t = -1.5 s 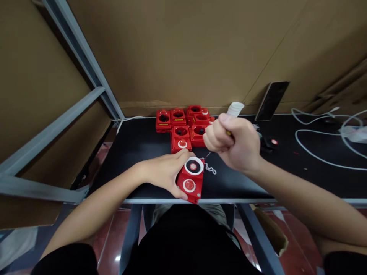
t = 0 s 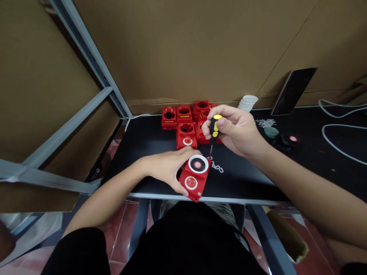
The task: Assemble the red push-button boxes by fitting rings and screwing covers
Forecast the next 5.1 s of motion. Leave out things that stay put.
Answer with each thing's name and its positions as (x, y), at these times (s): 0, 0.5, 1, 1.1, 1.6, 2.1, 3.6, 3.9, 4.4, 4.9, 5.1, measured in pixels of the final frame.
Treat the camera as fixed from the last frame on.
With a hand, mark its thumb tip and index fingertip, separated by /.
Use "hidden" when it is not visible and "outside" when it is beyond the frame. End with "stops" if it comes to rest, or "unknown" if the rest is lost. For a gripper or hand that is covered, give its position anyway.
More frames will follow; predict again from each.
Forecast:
black and yellow screwdriver: (214, 131) (218, 127) (216, 132) (215, 131) (225, 131) (220, 132) (224, 130) (221, 133) (221, 128) stops
left hand: (188, 202)/(203, 162) (188, 199)/(203, 161) (188, 200)/(203, 161) (188, 200)/(203, 161) (188, 199)/(202, 160) (188, 200)/(202, 159) (187, 200)/(203, 159) (187, 199)/(203, 158) (185, 198)/(204, 158) (180, 199)/(203, 153) (178, 198)/(203, 149)
right hand: (216, 121)/(209, 121) (222, 105)/(210, 115) (219, 117)/(208, 117) (220, 115)/(207, 117) (226, 98)/(216, 124) (227, 111)/(214, 121) (232, 107)/(217, 125) (243, 105)/(211, 124) (217, 105)/(219, 120) (230, 101)/(209, 122) (230, 97)/(210, 122)

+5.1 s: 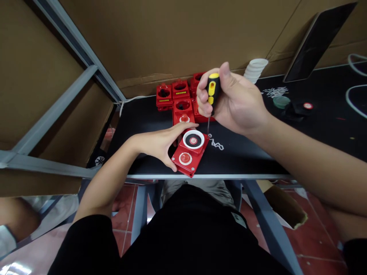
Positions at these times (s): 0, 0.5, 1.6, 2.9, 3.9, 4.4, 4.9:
black and yellow screwdriver: (212, 95) (213, 93) (219, 95) (224, 95) (226, 92) (225, 90) (214, 98)
right hand: (224, 44)/(203, 89) (217, 59)/(209, 87) (232, 46)/(218, 94) (236, 57)/(229, 90) (245, 37)/(224, 84) (241, 28)/(217, 79) (226, 50)/(204, 81)

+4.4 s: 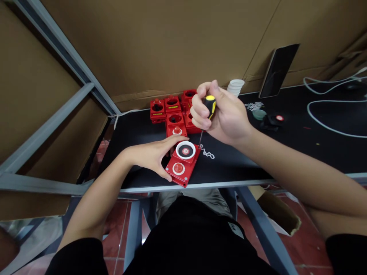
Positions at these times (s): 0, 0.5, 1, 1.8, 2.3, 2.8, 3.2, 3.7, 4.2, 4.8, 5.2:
red push-button box with white ring: (182, 161) (182, 162) (183, 162) (182, 162) (182, 163) (185, 162) (178, 162) (171, 164) (171, 166) (158, 166) (158, 159)
black and yellow screwdriver: (209, 109) (201, 116) (231, 98) (207, 143) (222, 122) (271, 95) (280, 79) (270, 82) (243, 102) (235, 112) (194, 153)
short white cord: (208, 154) (208, 154) (208, 154) (208, 154) (208, 154) (208, 154) (208, 154) (208, 154) (208, 154) (208, 154) (180, 154)
left hand: (170, 187)/(190, 141) (172, 187)/(190, 141) (172, 185)/(190, 142) (174, 185)/(188, 148) (174, 186)/(188, 148) (178, 184)/(191, 143) (169, 185)/(186, 147) (173, 192)/(167, 145) (168, 191)/(166, 147) (146, 181)/(155, 146) (159, 175)/(148, 148)
right hand: (215, 68)/(202, 100) (206, 83)/(192, 102) (204, 111)/(208, 112) (198, 149)/(196, 150) (213, 126)/(209, 126) (257, 104)/(261, 101) (263, 86)/(263, 86) (249, 84)/(247, 89) (225, 102)/(225, 109) (215, 117)/(217, 121) (188, 157)/(185, 152)

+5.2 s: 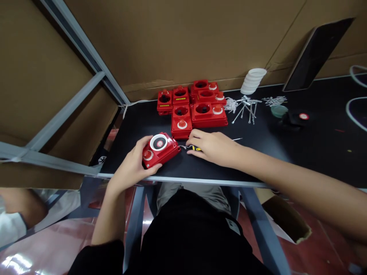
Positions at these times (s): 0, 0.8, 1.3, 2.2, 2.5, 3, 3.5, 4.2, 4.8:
red push-button box with white ring: (160, 150) (154, 152) (152, 151) (165, 128) (164, 126) (164, 127) (164, 129) (162, 137) (159, 134)
black and yellow screwdriver: (198, 147) (209, 143) (209, 136) (236, 106) (229, 110) (227, 110) (224, 117) (215, 130) (212, 131)
short white cord: (183, 147) (188, 149) (187, 148) (193, 146) (190, 144) (190, 145) (188, 149) stops
left hand: (160, 166)/(151, 138) (150, 162)/(149, 142) (155, 162)/(150, 139) (169, 149)/(161, 115) (169, 146)/(158, 112) (169, 147)/(160, 112) (170, 147)/(163, 119) (167, 150)/(160, 130) (165, 146)/(158, 126)
right hand: (190, 151)/(189, 146) (203, 145)/(203, 147) (203, 141)/(201, 139) (247, 87)/(242, 98) (239, 97)/(238, 102) (234, 99)/(237, 102) (217, 121)/(223, 121) (216, 122)/(229, 132) (208, 130)/(215, 136)

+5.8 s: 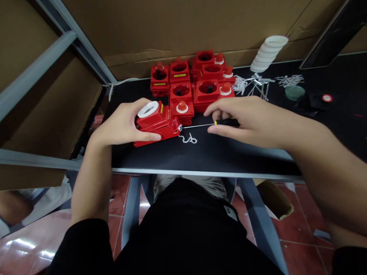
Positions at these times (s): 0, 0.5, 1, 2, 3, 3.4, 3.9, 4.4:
red push-button box with white ring: (157, 123) (157, 123) (157, 124) (158, 124) (158, 123) (158, 123) (157, 127) (166, 138)
black and yellow screwdriver: (218, 122) (212, 126) (210, 127) (212, 125) (212, 126) (218, 127) (224, 124) (231, 122)
left hand: (164, 139)/(156, 113) (165, 141)/(156, 114) (165, 142)/(157, 113) (161, 141)/(159, 111) (163, 143)/(158, 114) (162, 143)/(158, 113) (157, 147)/(159, 114) (189, 136)/(203, 124)
right hand: (207, 131)/(209, 123) (209, 127)/(227, 132) (208, 128)/(222, 133) (211, 128)/(214, 133) (207, 131)/(202, 128) (209, 134)/(205, 131) (216, 131)/(217, 132) (221, 133)/(221, 131)

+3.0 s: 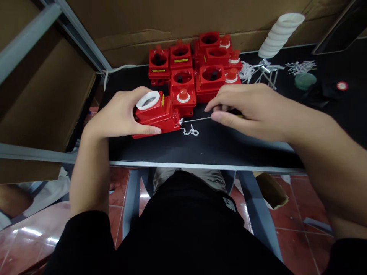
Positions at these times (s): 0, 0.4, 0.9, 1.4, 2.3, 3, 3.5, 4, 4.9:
red push-button box with white ring: (157, 114) (157, 114) (155, 118) (166, 129) stops
black and yellow screwdriver: (215, 116) (221, 117) (228, 115) (236, 112) (244, 109) (230, 113) (230, 116) (225, 125) (225, 124)
short white cord: (189, 130) (189, 129) (190, 127) (193, 126) (196, 114) (201, 121) (197, 125) stops
left hand: (162, 135)/(156, 103) (162, 135)/(157, 102) (156, 139)/(158, 104) (190, 128)/(206, 115) (196, 99)/(205, 97) (201, 109)/(202, 108) (203, 115)/(198, 114) (197, 119)/(199, 123) (201, 117)/(199, 123)
right hand: (209, 122)/(204, 119) (211, 126)/(208, 122) (219, 122)/(220, 123) (225, 124)/(225, 122) (205, 113)/(215, 101) (208, 110)/(208, 111) (202, 114)/(200, 115) (201, 122)/(202, 125) (202, 127)/(205, 124)

